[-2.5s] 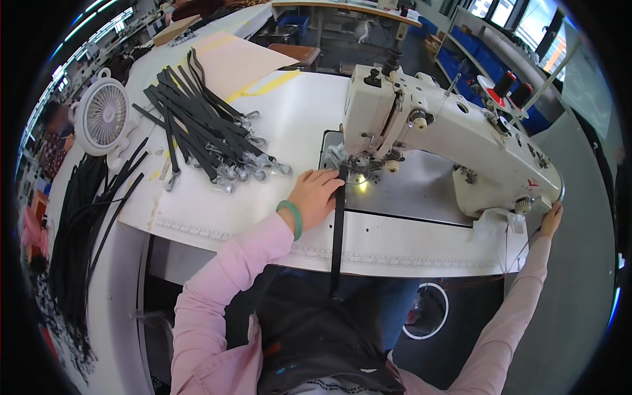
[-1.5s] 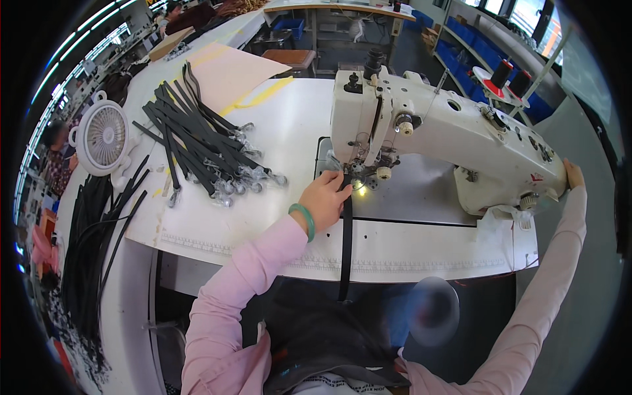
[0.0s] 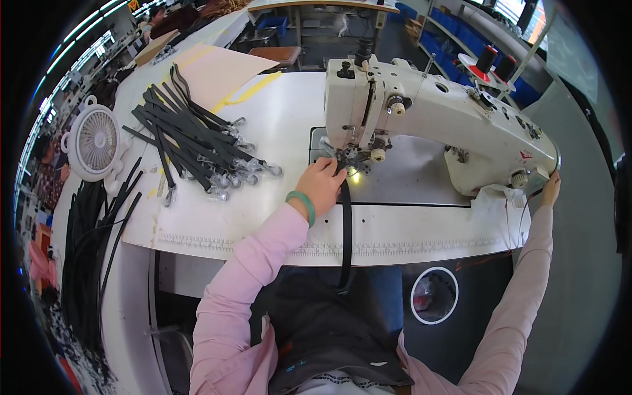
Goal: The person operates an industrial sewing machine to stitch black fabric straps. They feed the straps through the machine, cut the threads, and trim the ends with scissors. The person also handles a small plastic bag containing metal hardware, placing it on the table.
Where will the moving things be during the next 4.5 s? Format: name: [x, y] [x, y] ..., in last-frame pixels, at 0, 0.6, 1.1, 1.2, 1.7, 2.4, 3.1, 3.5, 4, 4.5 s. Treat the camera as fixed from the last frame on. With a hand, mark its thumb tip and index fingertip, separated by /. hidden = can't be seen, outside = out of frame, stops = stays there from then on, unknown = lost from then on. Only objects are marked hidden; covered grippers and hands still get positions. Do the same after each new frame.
black strap with metal clasp: [347, 223] [346, 221] [337, 222] [345, 220] [345, 220] [353, 220] [352, 221] [350, 222] [348, 214] [345, 206]
right hand: [556, 169]/[551, 170] [562, 156]/[560, 158] [551, 165]/[547, 162] [566, 154]/[565, 151] [564, 149]/[565, 150] [562, 181]/[555, 176] [561, 180]/[556, 178] [527, 177]/[524, 172] [357, 251]/[349, 240] [361, 246]/[348, 235]

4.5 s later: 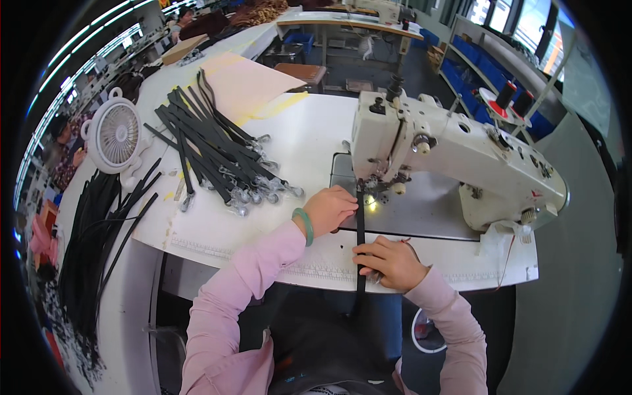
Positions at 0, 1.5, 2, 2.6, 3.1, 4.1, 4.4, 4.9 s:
black strap with metal clasp: [360, 233] [363, 247] [364, 243] [367, 227] [366, 240] [363, 243] [338, 242] [257, 314]
black strap with metal clasp: hidden [322, 154] [324, 152] [250, 119] hidden hidden hidden hidden
metal thread snips: [375, 276] hidden [375, 258] [380, 255] [379, 257] [373, 250] [344, 261] [347, 286]
left hand: [351, 212]/[355, 207] [324, 211]/[326, 187] [325, 210]/[325, 184] [222, 155]/[221, 142] [60, 288]/[67, 279] [352, 218]/[357, 207] [346, 199]/[335, 168] [283, 217]/[299, 224]
right hand: [372, 272]/[361, 261] [363, 207]/[365, 199] [369, 250]/[362, 242] [371, 245]/[366, 240] [371, 246]/[365, 240] [369, 249]/[372, 232] [352, 262]/[346, 248] [334, 334]/[324, 324]

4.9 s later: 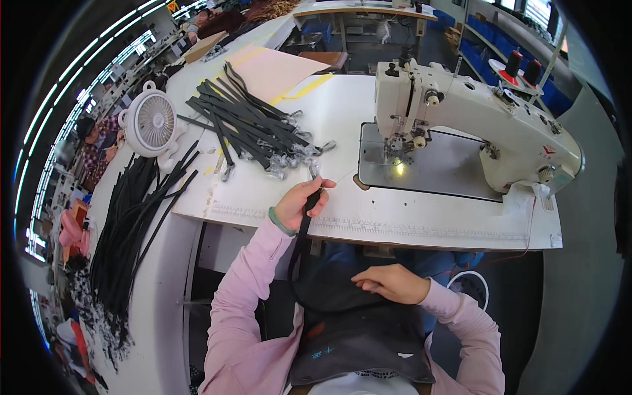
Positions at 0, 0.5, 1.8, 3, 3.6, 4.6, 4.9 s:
black strap with metal clasp: [293, 272] [332, 259] [352, 251] [359, 245] stops
metal thread snips: [378, 242] [382, 266] [378, 237] [388, 238] [380, 237] [374, 240] [373, 241]
left hand: [317, 179]/[332, 185] [326, 242]/[332, 222] [360, 253]/[355, 240] [362, 252]/[358, 238] [362, 251]/[358, 239] [356, 247]/[354, 238] [356, 246]/[354, 237]
right hand: [366, 290]/[357, 279] [374, 273]/[379, 257] [384, 247]/[390, 230] [386, 245]/[395, 233] [380, 244]/[388, 230] [374, 247]/[382, 234] [373, 248]/[380, 234]

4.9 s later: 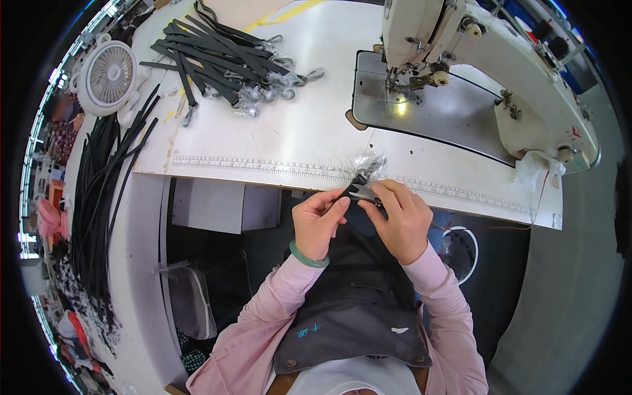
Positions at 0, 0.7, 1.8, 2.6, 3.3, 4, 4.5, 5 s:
black strap with metal clasp: [348, 195] [351, 197] [327, 205] [356, 210] [352, 209] [373, 238] [264, 136] [163, 109]
metal thread snips: [368, 196] [361, 197] [368, 175] [388, 213] [383, 229] [455, 238] [476, 210] [424, 150]
left hand: [346, 200]/[344, 189] [352, 209]/[348, 190] [321, 214]/[325, 221] [349, 226]/[352, 204] [351, 225]/[354, 197] [297, 249]/[310, 224] [86, 158]/[82, 129] [334, 211]/[356, 186]
right hand: [367, 204]/[378, 188] [363, 205]/[374, 194] [367, 173]/[358, 164] [368, 209]/[372, 204] [372, 221]/[376, 217] [494, 210]/[485, 223] [509, 170]/[490, 155] [426, 160]/[435, 148]

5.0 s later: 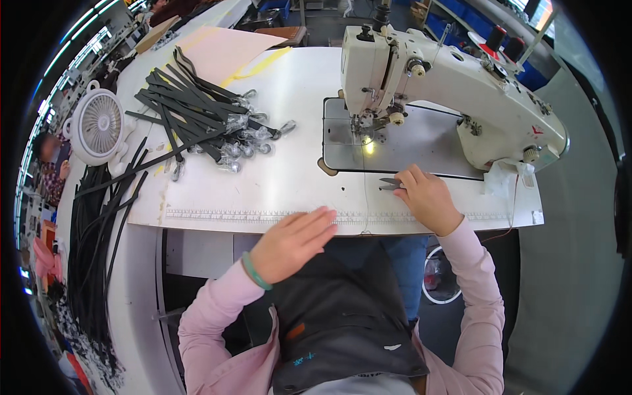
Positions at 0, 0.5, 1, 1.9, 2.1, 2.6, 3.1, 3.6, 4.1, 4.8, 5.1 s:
metal thread snips: [393, 184] [372, 186] [428, 219] [463, 230] [416, 235] [407, 252] [407, 248] [449, 226] [445, 213] [423, 211] [424, 218]
stained white wiping cloth: [506, 178] [506, 178] [506, 178] [432, 249] [380, 262] [369, 284] [358, 284] hidden hidden hidden hidden
left hand: [317, 250]/[333, 226] [358, 275]/[369, 268] [310, 218]/[312, 207] [432, 281]/[436, 240] [388, 286]/[372, 235] [346, 273]/[360, 252] [335, 265]/[349, 269] unknown
right hand: [397, 192]/[403, 180] [378, 195]/[381, 183] [423, 206]/[436, 197] [444, 228]/[445, 238] [405, 240]/[384, 245] [399, 258]/[392, 259] [396, 251]/[394, 258] [441, 214]/[444, 213] [441, 208]/[442, 200] [426, 213]/[431, 202] [426, 217]/[430, 207]

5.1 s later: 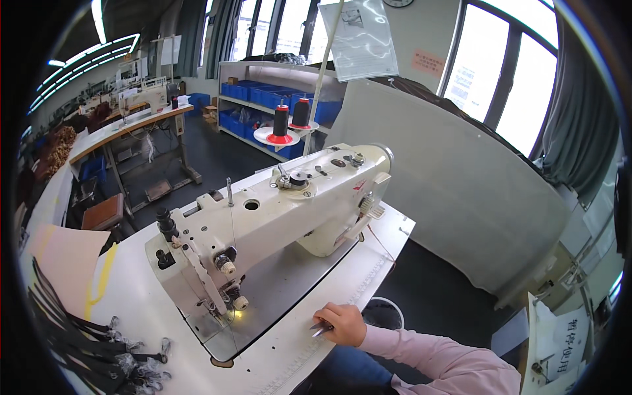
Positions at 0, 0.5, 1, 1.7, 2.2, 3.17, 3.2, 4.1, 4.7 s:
metal thread snips: [322, 329] [320, 326] [365, 360] [335, 365] [331, 371] [333, 361] [336, 362] [334, 364] [335, 368]
small metal bobbin case: hidden hidden outside [310, 393] [315, 390] [317, 378] [319, 379] [313, 386] [308, 391]
right hand: [322, 327]/[319, 319] [322, 325]/[319, 318] [347, 356]/[343, 357] [319, 381]/[319, 378] outside/[307, 382] [323, 380]/[318, 378] [323, 381]/[320, 380] [319, 383]/[314, 377] [328, 386]/[312, 375]

